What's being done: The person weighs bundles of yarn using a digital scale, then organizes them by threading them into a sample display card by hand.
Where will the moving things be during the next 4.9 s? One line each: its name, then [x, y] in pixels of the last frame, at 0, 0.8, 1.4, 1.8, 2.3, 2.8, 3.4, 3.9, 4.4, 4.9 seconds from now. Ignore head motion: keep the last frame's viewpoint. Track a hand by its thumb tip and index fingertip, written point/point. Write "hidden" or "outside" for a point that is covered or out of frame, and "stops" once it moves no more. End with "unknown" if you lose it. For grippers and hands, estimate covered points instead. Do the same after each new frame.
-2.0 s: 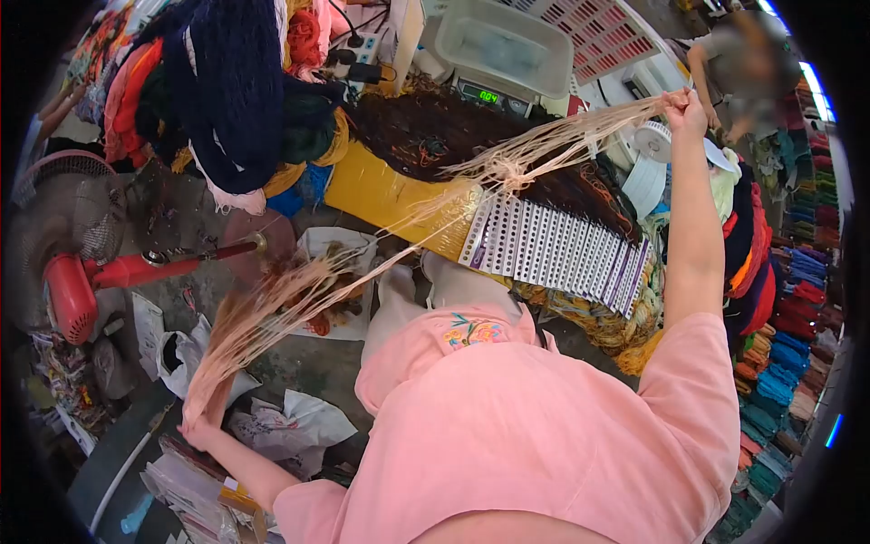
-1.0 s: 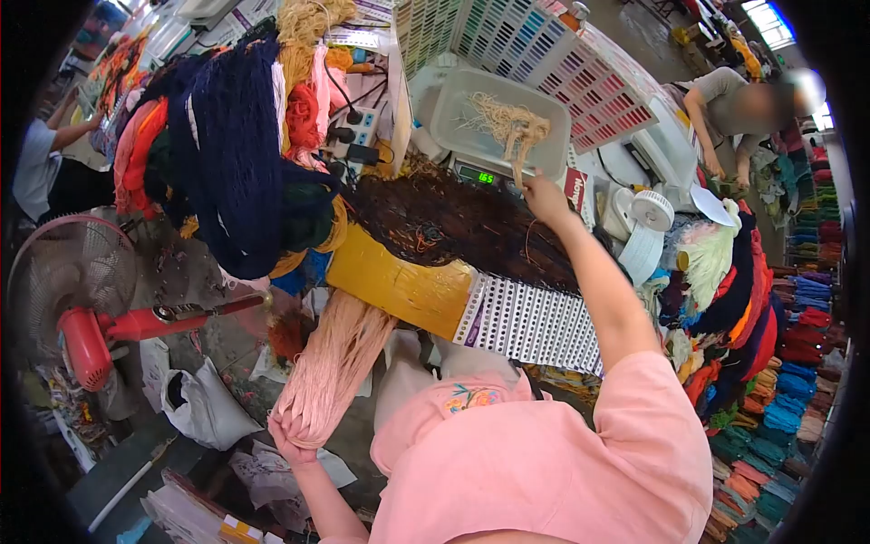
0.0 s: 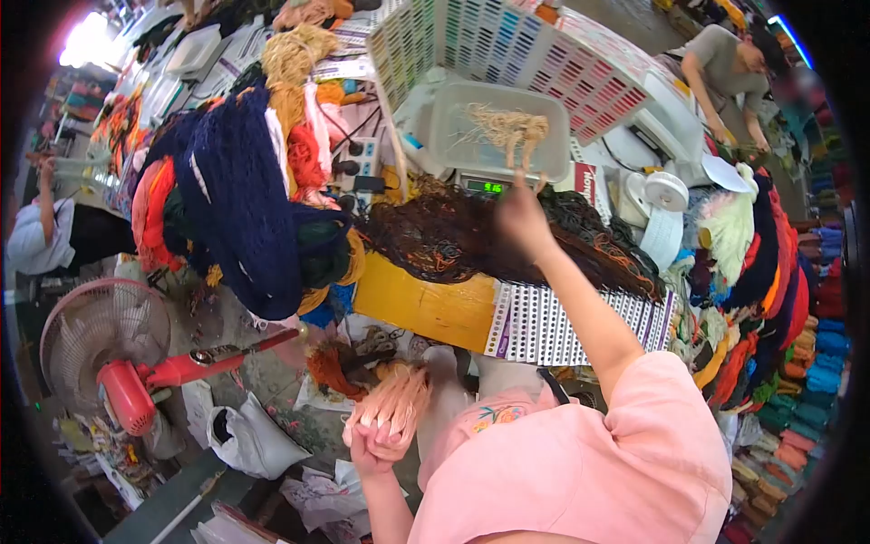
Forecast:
large peach yarn hank: [393, 405] [408, 397] [379, 381] [383, 400] [381, 403] [384, 416] [358, 454] [391, 453] [425, 443] [442, 440]
small peach yarn bundle: [508, 131] [508, 131] [432, 267] [435, 270] [429, 279] [427, 303] [435, 304] [435, 331] [445, 346] [451, 344]
left hand: [350, 432]/[364, 441] [358, 428]/[375, 432] [411, 377]/[409, 365] [404, 390]/[410, 387] [399, 388]/[408, 382] [393, 401]/[407, 396] [291, 435]/[300, 452] [330, 436]/[349, 460] [387, 427]/[436, 423] [397, 435]/[472, 393]
right hand: [500, 213]/[512, 183] [504, 216]/[509, 203] [429, 398]/[404, 375] [429, 404]/[424, 411] [415, 420]/[420, 430] [434, 409]/[425, 412] [518, 350]/[516, 355] [437, 442]/[444, 431] [477, 421]/[474, 412] [462, 436]/[455, 434]

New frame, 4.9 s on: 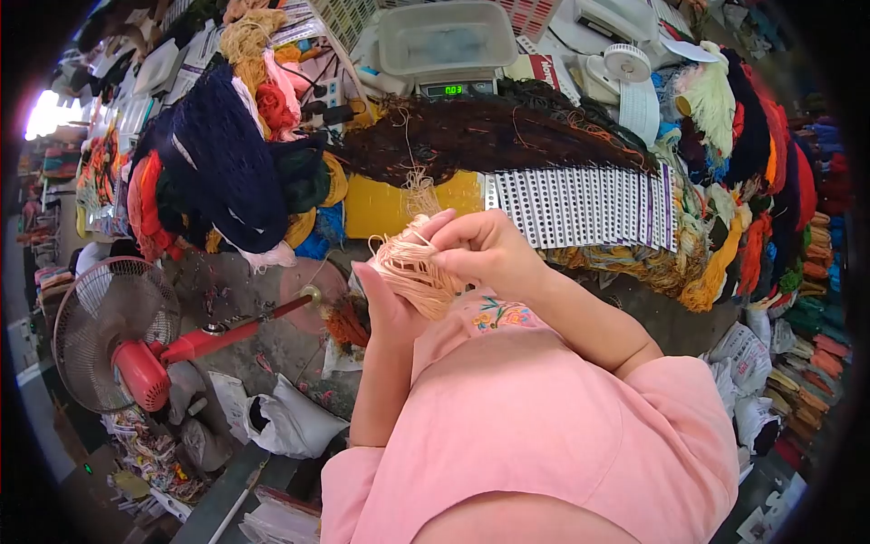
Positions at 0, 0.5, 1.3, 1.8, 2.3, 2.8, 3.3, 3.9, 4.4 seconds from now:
large peach yarn hank: [415, 269] [419, 259] [338, 284] [303, 391] [334, 424] [380, 310] [361, 281] [379, 285] [335, 292]
small peach yarn bundle: [420, 194] [420, 190] [484, 161] [534, 144] [498, 33] [444, 11] [453, 35] [455, 34] [326, 211]
left hand: [357, 258]/[439, 215] [386, 241]/[440, 211] [251, 334]/[258, 338] [261, 471]/[263, 467] [278, 457]/[278, 448] [325, 382]/[327, 374] [312, 324]/[329, 330] [323, 353]/[340, 351] [295, 303]/[327, 269]
right hand: [439, 265]/[432, 266] [436, 252]/[426, 251] [559, 80]/[553, 84] outside outside outside [497, 102]/[496, 95] [468, 89]/[466, 82] [388, 271]/[395, 281]

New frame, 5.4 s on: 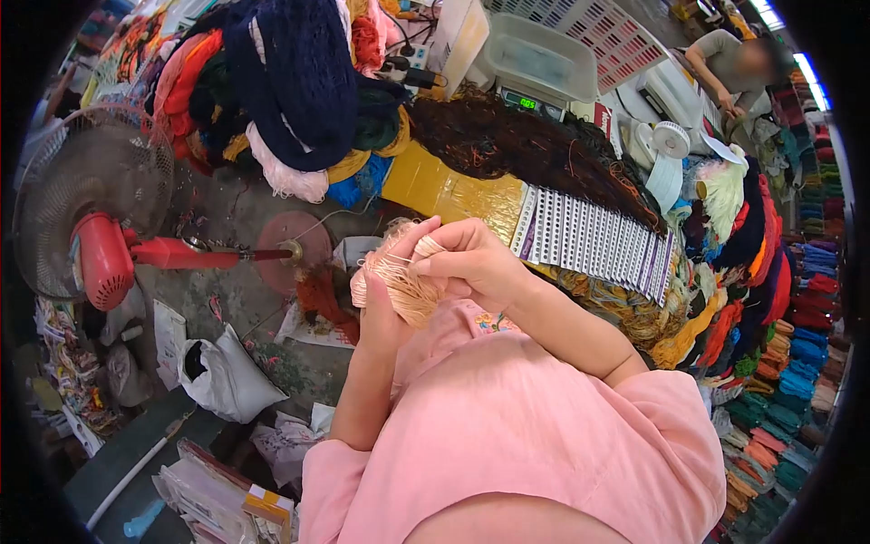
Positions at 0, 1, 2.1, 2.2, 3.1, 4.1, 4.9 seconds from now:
large peach yarn hank: [401, 282] [357, 256] [556, 234] [496, 228] [491, 201] [509, 202] [510, 210]
small peach yarn bundle: [426, 249] [534, 216] [650, 247] [647, 259] [614, 208] [607, 211] [567, 209]
left hand: [358, 270]/[429, 222] [256, 263]/[259, 268] [542, 221]/[548, 229] [429, 185]/[451, 193] [527, 207]/[524, 210] [517, 191]/[518, 193] [514, 186]/[514, 190]
right hand: [421, 266]/[418, 269] [626, 224]/[621, 223] [673, 265]/[670, 260] [714, 277]/[711, 272] [538, 210]/[542, 201] [533, 212]/[537, 201] [535, 202]/[533, 195]

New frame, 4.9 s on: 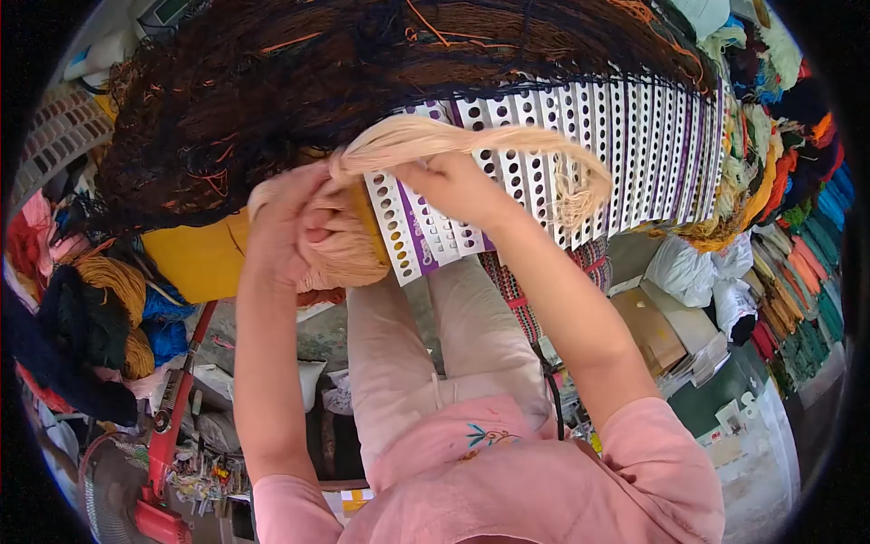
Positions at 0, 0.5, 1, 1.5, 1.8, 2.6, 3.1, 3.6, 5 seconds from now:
large peach yarn hank: [333, 245] [215, 281] [225, 281] [224, 285] [253, 265] [251, 247] [249, 253] [256, 261] [369, 404]
small peach yarn bundle: [476, 140] [241, 199] [244, 209] [192, 206] stops
white and purple punched card: [404, 228] [404, 229] [403, 233] [393, 203] stops
red striped woven stool: [544, 283] [544, 283] [544, 283] [544, 283] [553, 283] hidden hidden hidden [556, 442]
left hand: [310, 176]/[322, 172] [167, 245]/[167, 228] [184, 238]/[193, 224] [164, 243]/[173, 224] [223, 208]/[233, 198] [221, 219]/[219, 223] [226, 211]/[229, 217] [224, 209]/[226, 206] [325, 406]/[366, 404]
right hand: [382, 177]/[366, 161] [374, 168]/[367, 163] [368, 177]/[363, 134] [435, 343]/[426, 320] [476, 327]/[475, 324] [475, 294]/[454, 290] [540, 299]/[518, 295] [488, 253]/[468, 246] [448, 211]/[442, 200]

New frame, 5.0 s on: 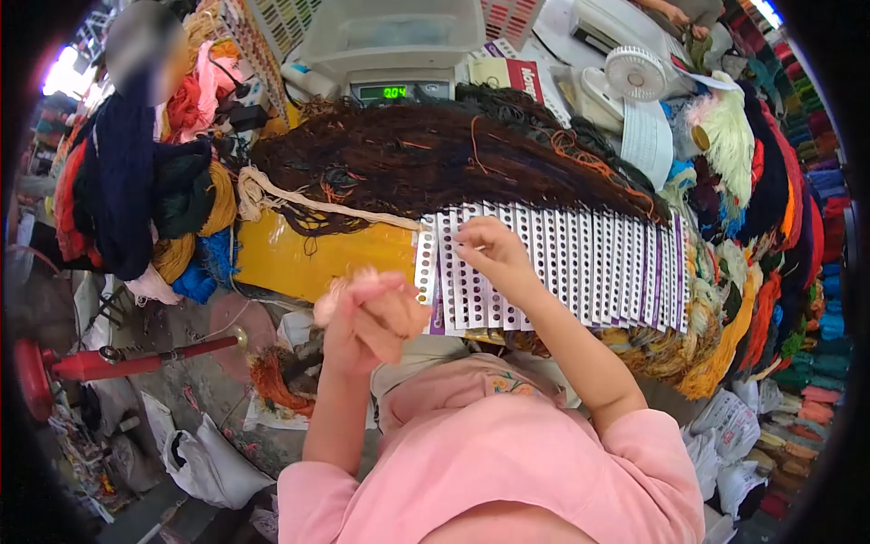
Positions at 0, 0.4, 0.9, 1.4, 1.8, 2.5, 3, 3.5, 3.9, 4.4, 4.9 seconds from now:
large peach yarn hank: [374, 307] [387, 334] [402, 294] [394, 313] [283, 342] [367, 260] [377, 263] [395, 258] [403, 265] [308, 263] [362, 261]
small peach yarn bundle: hidden hidden hidden [442, 280] [616, 249] [597, 217] [591, 220] [576, 224] [544, 221] [358, 213] [327, 211]
white and purple punched card: [450, 276] [450, 276] [450, 276] [450, 276] [450, 276] [452, 285] [481, 296] [456, 287] stops
left hand: [340, 296]/[376, 295] [349, 313]/[385, 325] [354, 270]/[393, 299] [342, 290]/[374, 316] [207, 342]/[225, 335] [437, 241]/[437, 247] [431, 227]/[434, 228] [418, 228]/[429, 219] [427, 228]/[434, 227] [282, 194]/[290, 204] [423, 230]/[426, 224]
right hand: [465, 244]/[464, 236] [469, 202]/[473, 198] [451, 267]/[448, 261] [502, 267]/[495, 265] [787, 204]/[783, 204] [455, 243]/[459, 225] [459, 247]/[462, 228] [461, 236]/[464, 224] [456, 234]/[449, 226] [451, 238]/[447, 232] [450, 219]/[441, 222]

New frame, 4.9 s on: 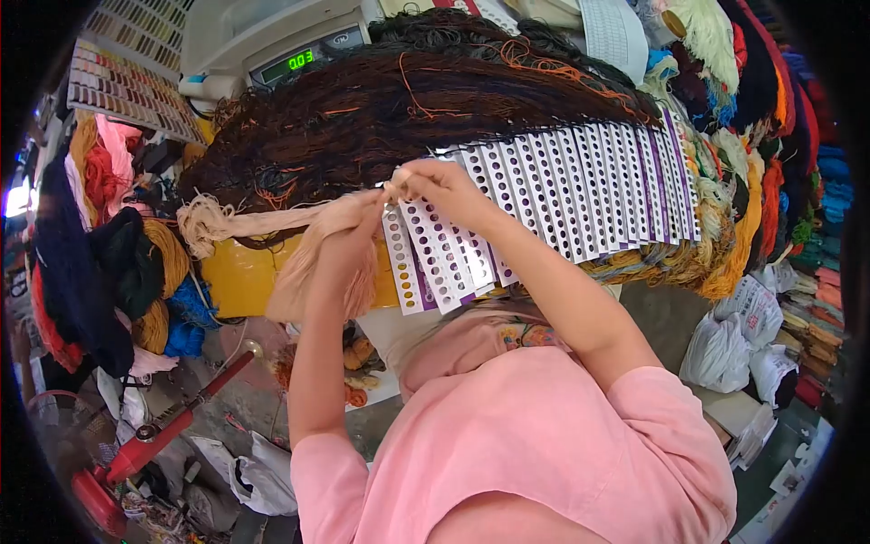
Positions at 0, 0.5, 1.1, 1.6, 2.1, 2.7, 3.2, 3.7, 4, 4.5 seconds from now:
large peach yarn hank: [324, 265] [257, 279] [354, 317] [357, 322] [345, 319] [271, 362] [297, 311] [328, 263] [334, 265] [360, 258]
small peach yarn bundle: [272, 219] [294, 216] [274, 199] stops
small peach yarn bundle: hidden hidden hidden [390, 278] [378, 273] [560, 178] [571, 110] [554, 122] [552, 124] [545, 125]
white and purple punched card: [461, 258] [461, 258] [461, 258] [461, 258] [461, 258] [461, 258] [461, 258] [461, 259] [479, 253] [452, 246]
left hand: [378, 207]/[381, 196] [213, 236]/[224, 231] [283, 286]/[319, 272] [283, 290]/[322, 281] [274, 294]/[313, 279] [200, 395]/[204, 385] [398, 194]/[404, 197] [416, 197]/[424, 197] [404, 194]/[408, 196] [374, 207]/[383, 194]
right hand: [406, 183]/[397, 189] [399, 217]/[395, 171] [396, 296]/[385, 287] [402, 300]/[392, 299] [402, 299]/[399, 300] [768, 124]/[760, 106] [449, 165]/[447, 160] [432, 230]/[425, 192] [440, 207]/[431, 183] [441, 194]/[436, 174]

